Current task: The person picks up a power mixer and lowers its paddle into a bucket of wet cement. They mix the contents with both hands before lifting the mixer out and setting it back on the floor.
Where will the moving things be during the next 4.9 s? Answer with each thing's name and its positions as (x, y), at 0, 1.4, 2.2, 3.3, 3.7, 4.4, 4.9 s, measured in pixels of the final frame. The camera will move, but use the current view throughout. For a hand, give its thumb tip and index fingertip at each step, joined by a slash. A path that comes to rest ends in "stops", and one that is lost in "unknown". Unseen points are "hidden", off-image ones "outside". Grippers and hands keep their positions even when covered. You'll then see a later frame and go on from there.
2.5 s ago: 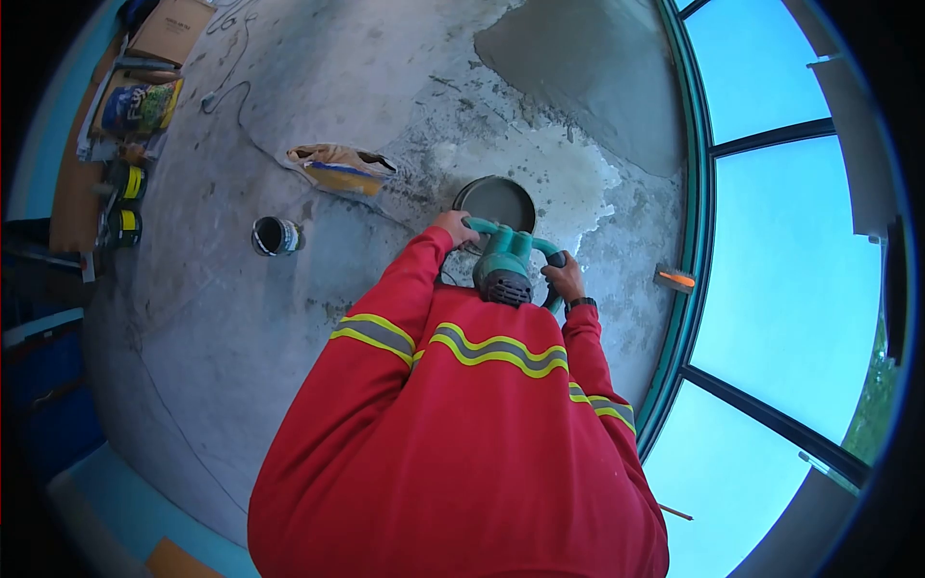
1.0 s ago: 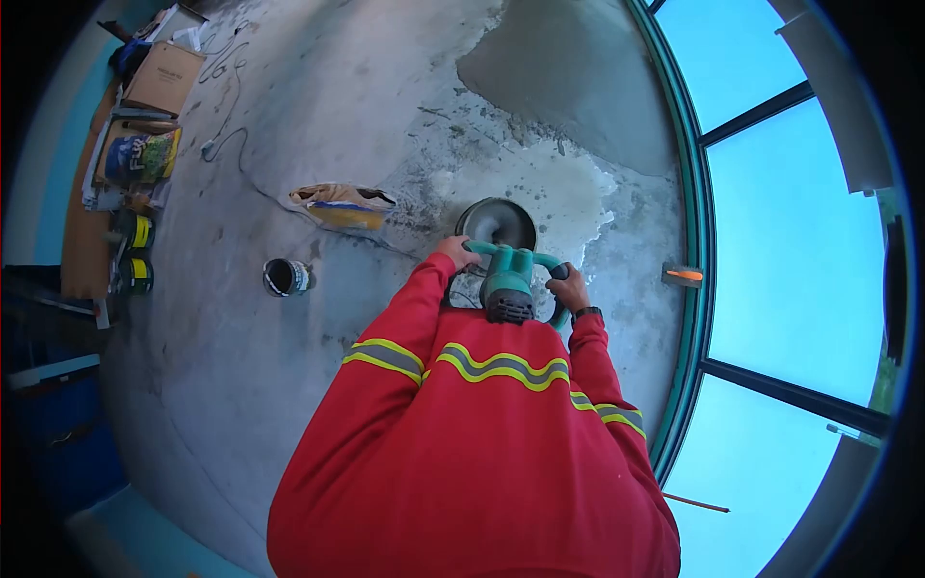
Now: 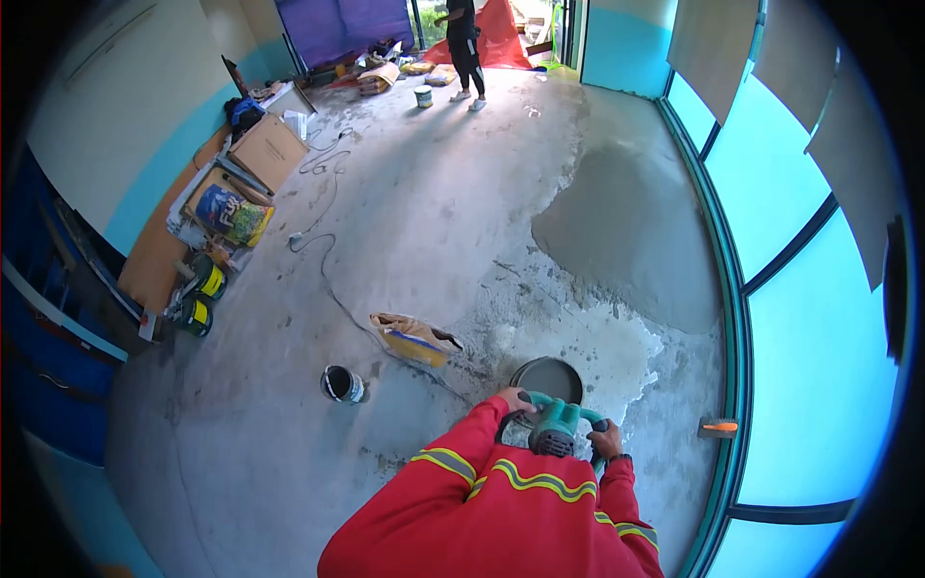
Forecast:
left hand: (534, 411)/(528, 402) (510, 413)/(508, 412) (518, 420)/(513, 419) (528, 406)/(521, 406) (533, 411)/(530, 405) (522, 413)/(518, 407) (520, 413)/(515, 409)
right hand: (589, 434)/(596, 428) (579, 419)/(587, 409) (584, 440)/(592, 433) (587, 439)/(593, 433) (595, 436)/(602, 429) (589, 428)/(595, 421) (587, 426)/(595, 416)

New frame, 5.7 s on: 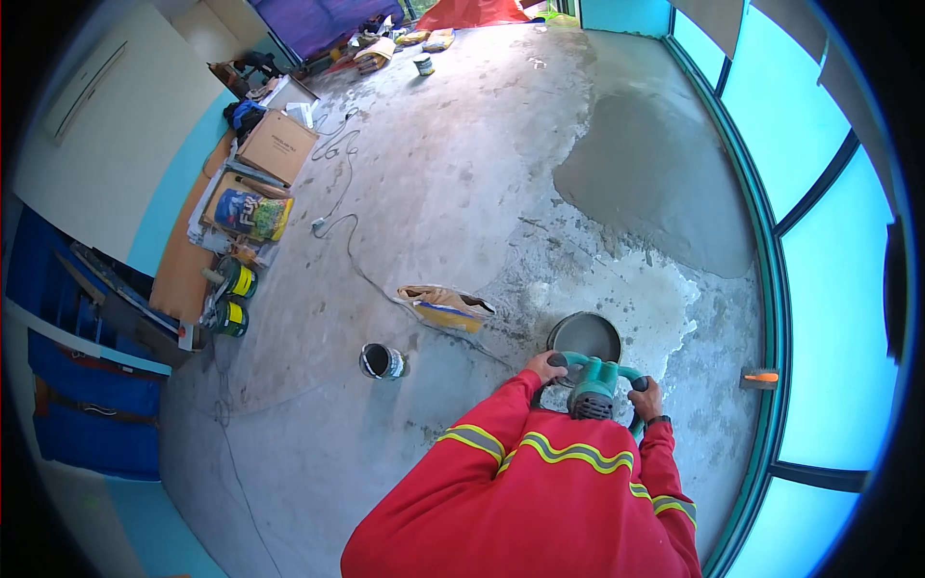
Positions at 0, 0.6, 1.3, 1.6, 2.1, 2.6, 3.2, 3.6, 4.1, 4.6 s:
left hand: (565, 371)/(562, 359) (576, 372)/(575, 357) (582, 367)/(582, 357) (582, 366)/(581, 354) (581, 367)/(580, 355) (575, 367)/(572, 354) (566, 368)/(565, 358) (568, 366)/(565, 353) (573, 363)/(570, 355) (577, 365)/(575, 357)

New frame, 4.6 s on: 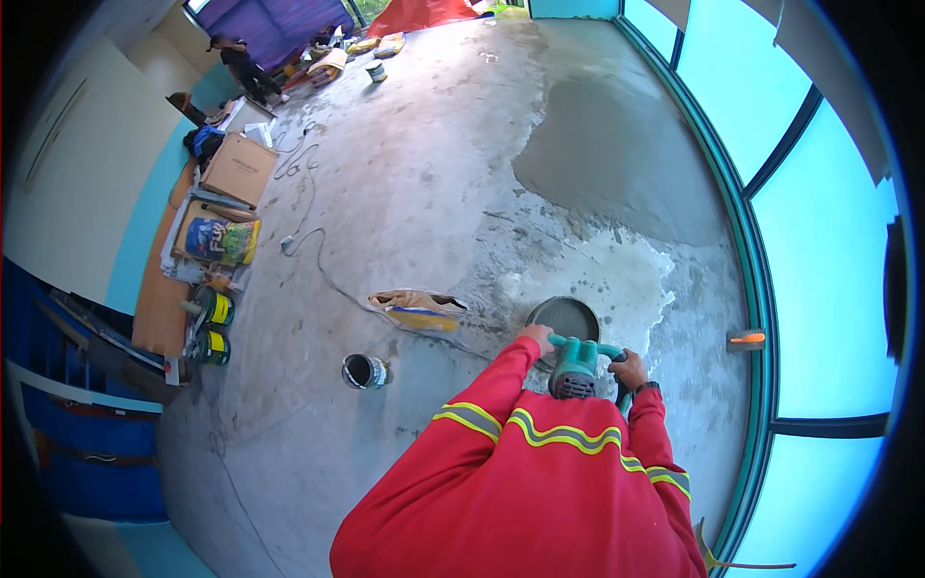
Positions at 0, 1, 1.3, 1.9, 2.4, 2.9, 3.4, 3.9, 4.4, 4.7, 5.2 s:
right hand: (610, 367)/(616, 362) (612, 364)/(619, 358) (611, 363)/(618, 357) (604, 364)/(611, 358) (604, 364)/(611, 360) (612, 366)/(618, 358) (613, 361)/(620, 353) (613, 360)/(619, 354) (609, 362)/(616, 354) (605, 358)/(610, 350) (600, 353)/(605, 343)

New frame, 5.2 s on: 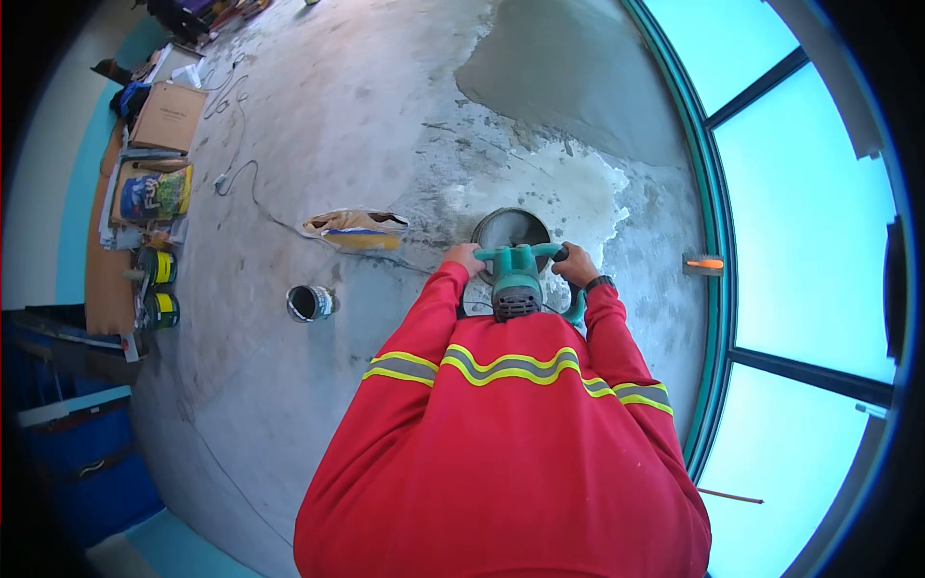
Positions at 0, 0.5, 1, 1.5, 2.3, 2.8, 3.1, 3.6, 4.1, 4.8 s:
right hand: (555, 268)/(560, 257) (560, 279)/(565, 270) (564, 286)/(572, 277) (568, 284)/(574, 275) (564, 282)/(570, 273) (556, 286)/(562, 276) (551, 289)/(558, 279) (556, 291)/(564, 281) (566, 284)/(573, 275) (566, 282)/(574, 273)

